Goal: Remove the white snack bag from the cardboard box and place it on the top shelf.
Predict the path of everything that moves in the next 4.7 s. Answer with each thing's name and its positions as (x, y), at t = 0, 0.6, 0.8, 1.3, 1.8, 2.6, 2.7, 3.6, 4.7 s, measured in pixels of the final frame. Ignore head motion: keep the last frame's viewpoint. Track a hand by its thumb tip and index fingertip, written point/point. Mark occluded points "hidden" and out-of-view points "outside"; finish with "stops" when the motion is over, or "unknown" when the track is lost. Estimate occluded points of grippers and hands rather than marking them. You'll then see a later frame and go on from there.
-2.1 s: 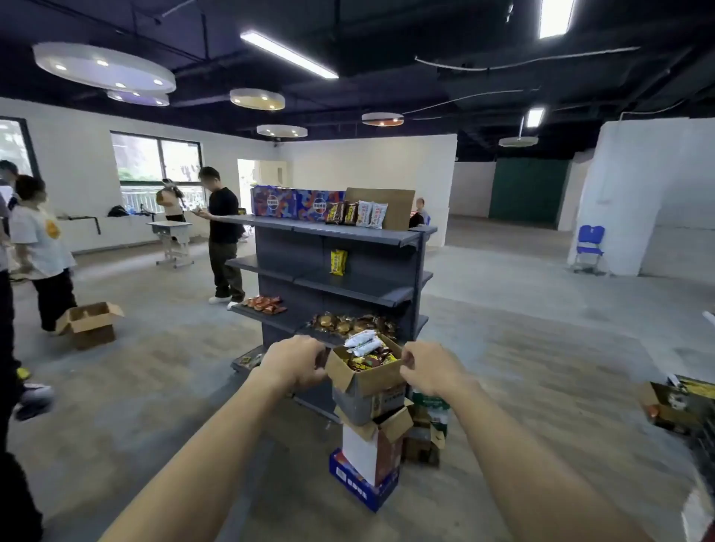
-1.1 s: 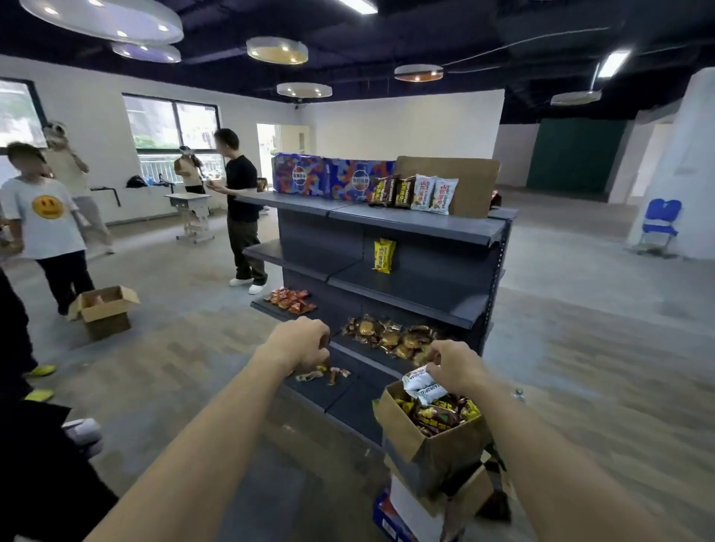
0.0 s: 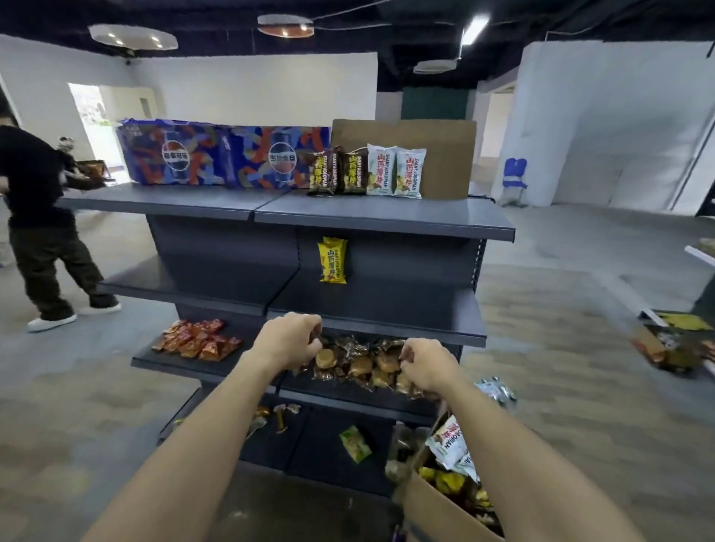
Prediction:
white snack bag: (449, 443) (449, 443) (449, 443) (449, 443) (449, 443) (469, 425) (467, 425) (432, 399) (315, 185)
white snack bag: (467, 465) (467, 465) (467, 465) (467, 465) (467, 465) (490, 445) (488, 444) (476, 433) (354, 205)
left hand: (319, 338)/(316, 334) (354, 299)/(347, 299) (375, 304)/(371, 303) (440, 364)/(440, 358) (447, 383)/(443, 377) (468, 450)/(475, 418) (466, 450)/(471, 418) (429, 407)/(438, 384) (325, 200)/(321, 177)
right hand: (406, 363)/(400, 359) (408, 335)/(408, 334) (421, 357)/(424, 356) (438, 440)/(452, 437) (443, 424)/(463, 420) (470, 452)/(488, 438) (468, 449)/(485, 436) (454, 438)/(484, 420) (345, 225)/(355, 193)

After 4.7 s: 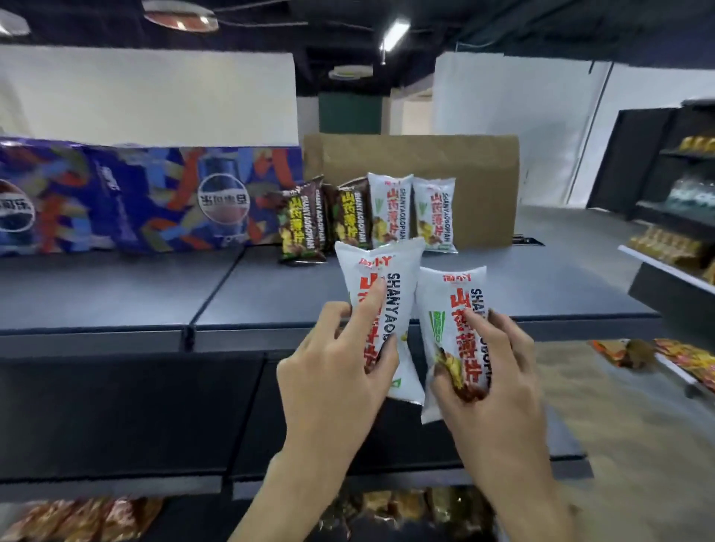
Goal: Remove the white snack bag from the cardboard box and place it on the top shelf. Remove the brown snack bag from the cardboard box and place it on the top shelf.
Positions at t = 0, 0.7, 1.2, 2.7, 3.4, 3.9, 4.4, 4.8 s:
white snack bag: (381, 316) (388, 207) (408, 228) (398, 242) stops
white snack bag: (456, 339) (438, 212) (452, 226) (442, 243) stops
left hand: (393, 335)/(376, 282) (402, 224)/(386, 186) (414, 243)/(407, 208) (574, 437)/(549, 434) outside outside outside outside
right hand: (434, 377)/(459, 314) (419, 231)/(442, 192) (437, 235)/(456, 196) (584, 475)/(599, 457) outside outside outside outside

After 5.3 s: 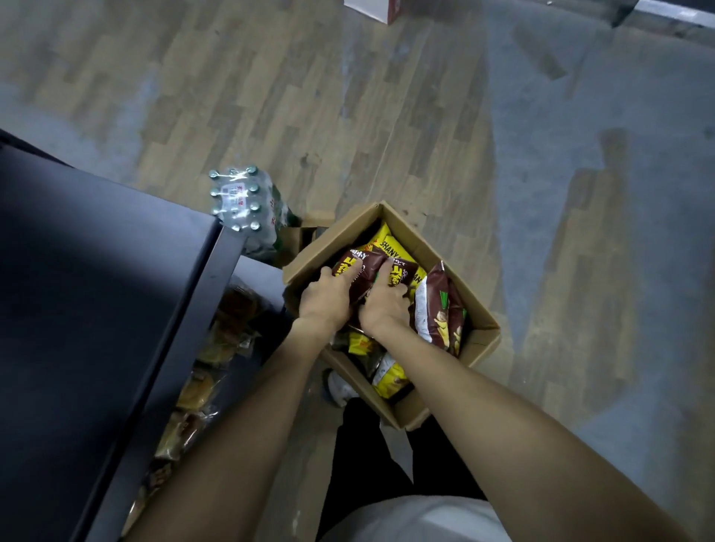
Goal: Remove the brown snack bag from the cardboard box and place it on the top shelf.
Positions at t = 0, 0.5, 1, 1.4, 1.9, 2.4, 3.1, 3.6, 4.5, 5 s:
brown snack bag: (357, 275) (358, 266) (312, 314) outside hidden hidden hidden hidden hidden hidden
brown snack bag: (393, 285) (407, 262) (401, 272) outside hidden hidden hidden hidden hidden hidden
left hand: (346, 293)/(357, 256) (371, 286)/(348, 245) (338, 348)/(281, 297) outside unknown
right hand: (369, 302)/(395, 257) (393, 289)/(401, 232) (401, 316)/(401, 241) outside unknown

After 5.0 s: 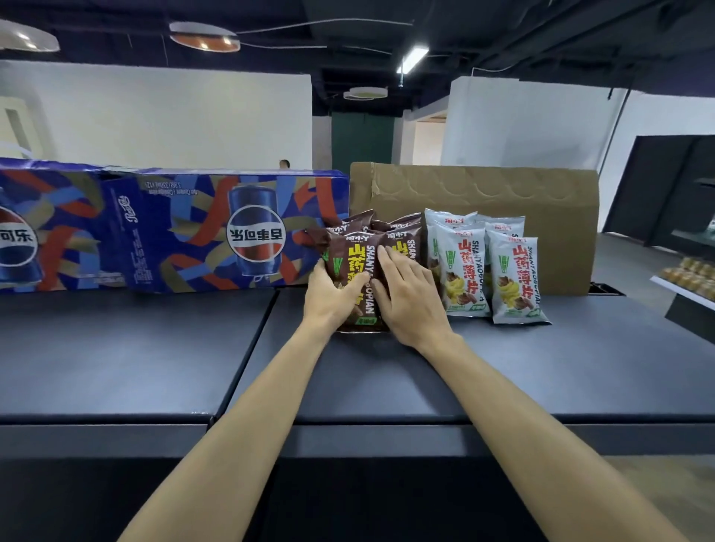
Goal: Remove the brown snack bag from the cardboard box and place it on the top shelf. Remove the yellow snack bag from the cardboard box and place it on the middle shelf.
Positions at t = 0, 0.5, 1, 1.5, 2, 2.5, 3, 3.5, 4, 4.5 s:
left hand: (366, 270)/(339, 262) (360, 261)/(353, 255) (363, 264)/(347, 262) (387, 270)/(364, 234) (672, 495)/(651, 455) outside outside outside outside outside
right hand: (376, 278)/(383, 250) (360, 288)/(387, 243) (366, 303)/(398, 265) (417, 337)/(446, 314) (707, 499)/outside outside outside outside outside outside

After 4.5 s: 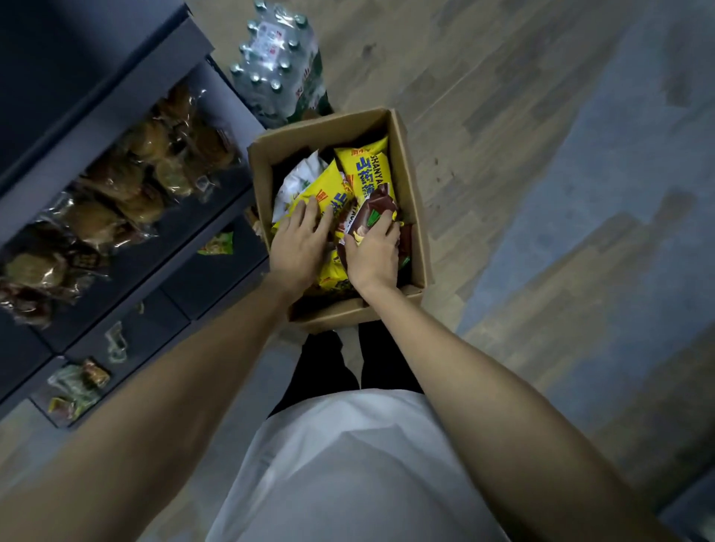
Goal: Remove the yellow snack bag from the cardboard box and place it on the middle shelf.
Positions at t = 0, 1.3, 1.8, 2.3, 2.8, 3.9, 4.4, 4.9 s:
yellow snack bag: (317, 204) (307, 214) (296, 201) (269, 236) (224, 253) outside outside outside
brown snack bag: (372, 219) (365, 212) (356, 191) (363, 211) (337, 217) outside outside outside
left hand: (324, 245)/(325, 207) (330, 234)/(315, 194) (307, 222)/(308, 193) (270, 246)/(281, 244) (230, 261)/(244, 247) outside outside outside
right hand: (346, 236)/(389, 213) (337, 237)/(364, 197) (347, 215)/(355, 165) (342, 242)/(358, 192) (315, 260)/(333, 204) outside outside outside

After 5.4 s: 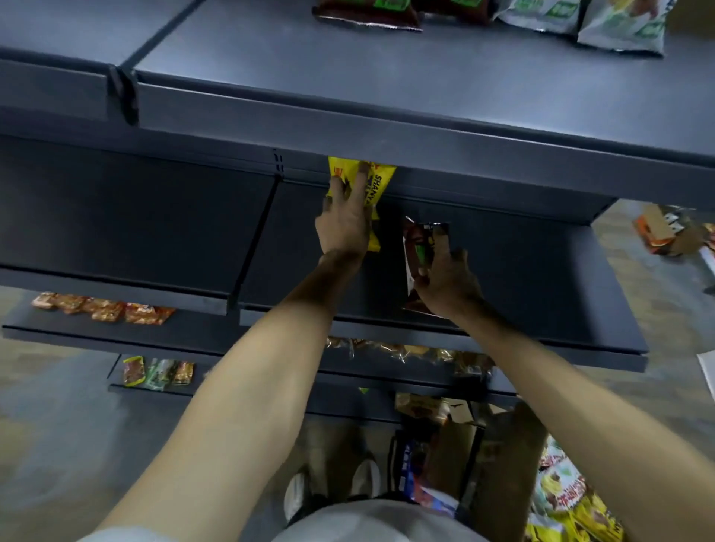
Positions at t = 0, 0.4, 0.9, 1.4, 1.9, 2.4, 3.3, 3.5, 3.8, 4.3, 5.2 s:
yellow snack bag: (360, 197) (357, 192) (358, 196) (356, 227) stops
brown snack bag: (425, 263) (427, 268) (424, 254) (415, 265) (467, 245) outside outside outside outside outside hidden
left hand: (370, 208)/(361, 170) (363, 217)/(353, 174) (372, 239)/(346, 184) (372, 289)/(363, 251) (497, 160)/(514, 48) outside (396, 7)/outside outside outside (569, 53)/outside (628, 538)/(620, 508)
right hand: (416, 278)/(436, 227) (420, 283)/(442, 233) (417, 273)/(439, 224) (406, 288)/(429, 232) (399, 275)/(478, 135) outside outside outside outside (557, 146)/(604, 91) outside/(664, 540)

